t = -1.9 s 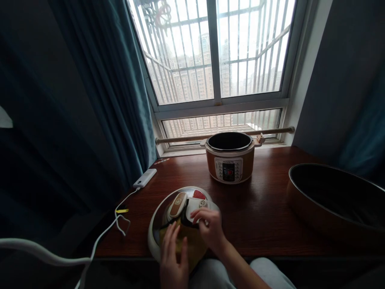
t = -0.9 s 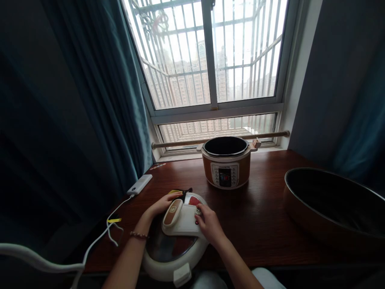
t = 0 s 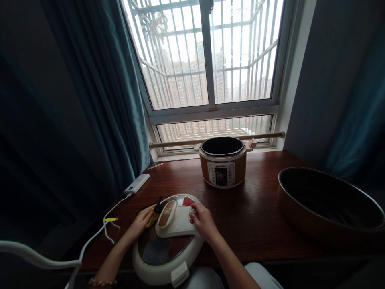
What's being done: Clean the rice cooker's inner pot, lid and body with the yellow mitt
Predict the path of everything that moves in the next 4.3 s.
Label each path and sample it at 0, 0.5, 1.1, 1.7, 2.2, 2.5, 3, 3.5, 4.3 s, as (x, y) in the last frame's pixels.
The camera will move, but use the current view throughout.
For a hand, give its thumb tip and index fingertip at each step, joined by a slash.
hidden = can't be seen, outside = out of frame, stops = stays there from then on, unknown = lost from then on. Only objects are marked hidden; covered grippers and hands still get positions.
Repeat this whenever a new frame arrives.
yellow cleaning mitt: (154, 213) (158, 272) (200, 206) (217, 205) (219, 205) (219, 204) (221, 203) (221, 200) (240, 191)
round white-rimmed cooker lid: (170, 237) (170, 237) (168, 238) (173, 238) (173, 238) (174, 238) (173, 227) (164, 202) (159, 202)
left hand: (155, 211)/(158, 207) (162, 278)/(166, 258) (206, 217)/(202, 198) (175, 213)/(166, 208) (175, 212)/(168, 210) (174, 211)/(167, 211) (173, 204)/(166, 208) (165, 186)/(159, 187) (205, 161)/(198, 160)
right hand: (192, 216)/(189, 208) (192, 216)/(189, 208) (203, 206)/(200, 199) (223, 196)/(221, 196) (224, 196)/(222, 196) (224, 195)/(223, 196) (225, 195)/(224, 195) (226, 192)/(224, 192) (244, 187)/(250, 184)

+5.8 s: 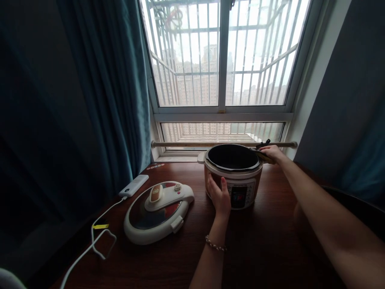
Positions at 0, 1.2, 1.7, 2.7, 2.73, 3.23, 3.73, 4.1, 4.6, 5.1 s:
yellow cleaning mitt: (265, 153) (291, 174) (277, 167) (301, 178) (301, 179) (298, 177) (275, 174) (272, 174) (271, 180) (280, 154)
rice cooker body: (233, 176) (245, 197) (241, 211) (245, 216) stops
left hand: (222, 178)/(211, 173) (196, 178)/(203, 171) (197, 188)/(200, 187) (237, 214)/(233, 193) (243, 221)/(240, 198) (259, 246)/(257, 217) (256, 249)/(254, 215) (256, 249)/(255, 217) (254, 249)/(250, 216) unknown
right hand: (261, 151)/(262, 151) (290, 178)/(287, 175) (282, 174)/(274, 169) (297, 184)/(294, 174) (298, 186)/(294, 175) (313, 186)/(306, 172) (287, 171)/(279, 167) (284, 165)/(282, 164) (297, 179)/(284, 174) (296, 136)/(292, 131)

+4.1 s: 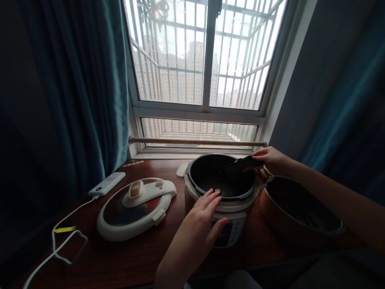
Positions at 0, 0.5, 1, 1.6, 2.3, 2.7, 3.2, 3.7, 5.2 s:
yellow cleaning mitt: (244, 166) (243, 172) (250, 151) (226, 192) (232, 204) (238, 178) (220, 155) hidden (213, 196)
right hand: (252, 159)/(251, 158) (261, 170)/(253, 166) (261, 137)/(259, 133) (224, 177)/(231, 190) (232, 201)/(233, 204) (247, 181)/(248, 187) (232, 159)/(225, 157) unknown

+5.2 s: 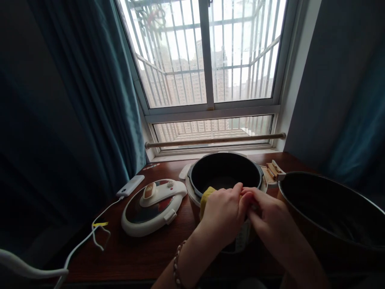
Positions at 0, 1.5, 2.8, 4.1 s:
yellow cleaning mitt: (207, 199) (222, 159) (201, 203) hidden
left hand: (249, 193)/(245, 193) (216, 160)/(216, 165) (192, 190)/(199, 182) (208, 196)/(218, 192)
right hand: (245, 199)/(238, 196) (246, 185)/(241, 190) (204, 184)/(206, 197) (224, 173)/(225, 175)

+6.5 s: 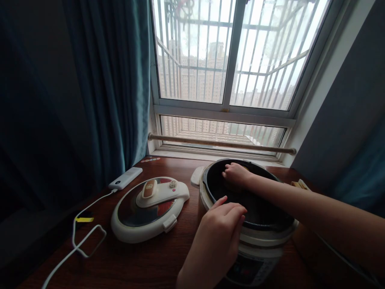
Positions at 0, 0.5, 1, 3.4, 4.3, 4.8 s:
yellow cleaning mitt: (235, 185) (253, 203) (239, 202) (246, 181) (226, 169) (215, 163)
left hand: (242, 218)/(254, 214) (241, 219)/(255, 214) (243, 218)/(256, 214) (258, 204)/(259, 208) unknown
right hand: (227, 176)/(226, 179) (247, 212)/(244, 208) (248, 217)/(246, 221) (268, 240)/(256, 226) stops

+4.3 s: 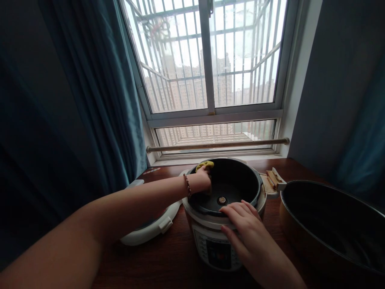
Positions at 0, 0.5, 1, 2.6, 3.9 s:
yellow cleaning mitt: (207, 169) (195, 165) (205, 188) (244, 203) (216, 201)
right hand: (226, 223)/(217, 214) (225, 225)/(217, 214) (225, 225)/(218, 215) (232, 202)/(230, 199) (218, 192)/(214, 192)

